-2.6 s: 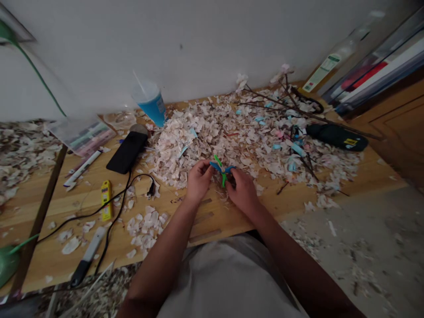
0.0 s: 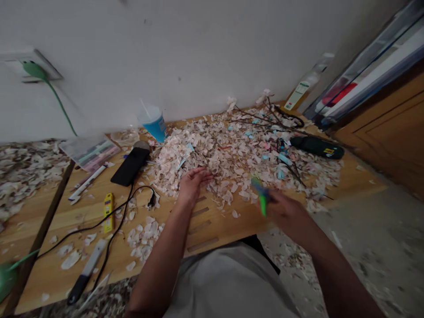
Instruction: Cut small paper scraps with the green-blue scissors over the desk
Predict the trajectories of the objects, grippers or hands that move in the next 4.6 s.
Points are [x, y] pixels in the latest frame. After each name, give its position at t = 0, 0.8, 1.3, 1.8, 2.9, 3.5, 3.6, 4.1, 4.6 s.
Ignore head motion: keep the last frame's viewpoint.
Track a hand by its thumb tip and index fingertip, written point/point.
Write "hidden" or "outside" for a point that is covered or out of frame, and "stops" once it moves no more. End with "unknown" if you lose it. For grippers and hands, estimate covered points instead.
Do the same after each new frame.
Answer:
green-blue scissors: [262, 193] [234, 192] [237, 186] [250, 190] [240, 175] stops
left hand: [203, 170]/[202, 169] [142, 241]/[142, 228] [206, 215]/[211, 205] [232, 209]/[233, 194] [161, 307]/[164, 281] [169, 280]/[169, 258] [175, 280]/[173, 257] [172, 257]/[165, 229] [164, 253]/[167, 232]
right hand: [260, 202]/[261, 198] [235, 201]/[239, 192] [239, 194]/[240, 185] [238, 194]/[245, 184] [224, 178]/[232, 170] stops

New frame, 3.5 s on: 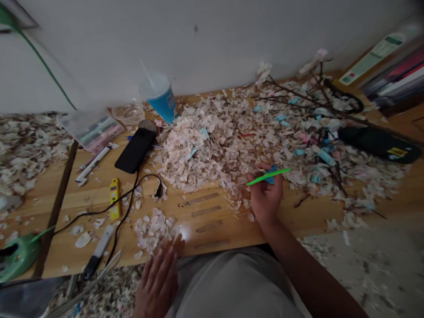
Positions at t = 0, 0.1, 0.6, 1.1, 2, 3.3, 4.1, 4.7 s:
green-blue scissors: [268, 176] [268, 177] [264, 177] [265, 178] [266, 176] [262, 176] [262, 176] [258, 175]
left hand: [175, 271]/[176, 256] [181, 272]/[180, 255] [178, 250]/[172, 224] [171, 245]/[174, 229] [166, 226]/[151, 207] [168, 228]/[172, 213] [186, 218]/[186, 204] [239, 171]/[235, 169]

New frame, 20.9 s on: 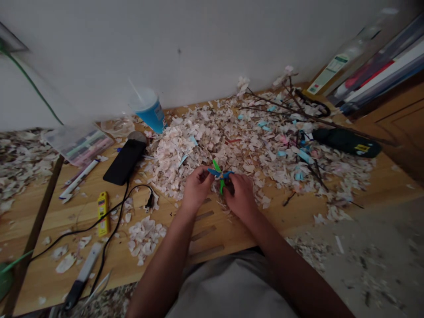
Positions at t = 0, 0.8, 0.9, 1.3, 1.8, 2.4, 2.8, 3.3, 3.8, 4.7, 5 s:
green-blue scissors: [221, 176] [221, 175] [221, 175] [221, 176] [221, 175] [245, 224] [236, 176] [227, 175] [219, 176] stops
left hand: [216, 174]/[215, 172] [215, 171]/[215, 171] [215, 171]/[214, 171] [212, 173]/[214, 170] [210, 174]/[215, 173] [217, 172]/[210, 173] [221, 174]/[211, 176] [217, 171]/[213, 167] [214, 170]/[209, 164] [215, 173]/[212, 162] [212, 174]/[210, 159]
right hand: [226, 187]/[225, 177] [227, 186]/[225, 177] [226, 186]/[225, 177] [226, 186]/[225, 177] [225, 186]/[225, 179] [223, 204]/[234, 187] [230, 184]/[232, 172] [226, 188]/[228, 174] [223, 190]/[223, 177] [223, 191]/[222, 179] [224, 189]/[222, 181]

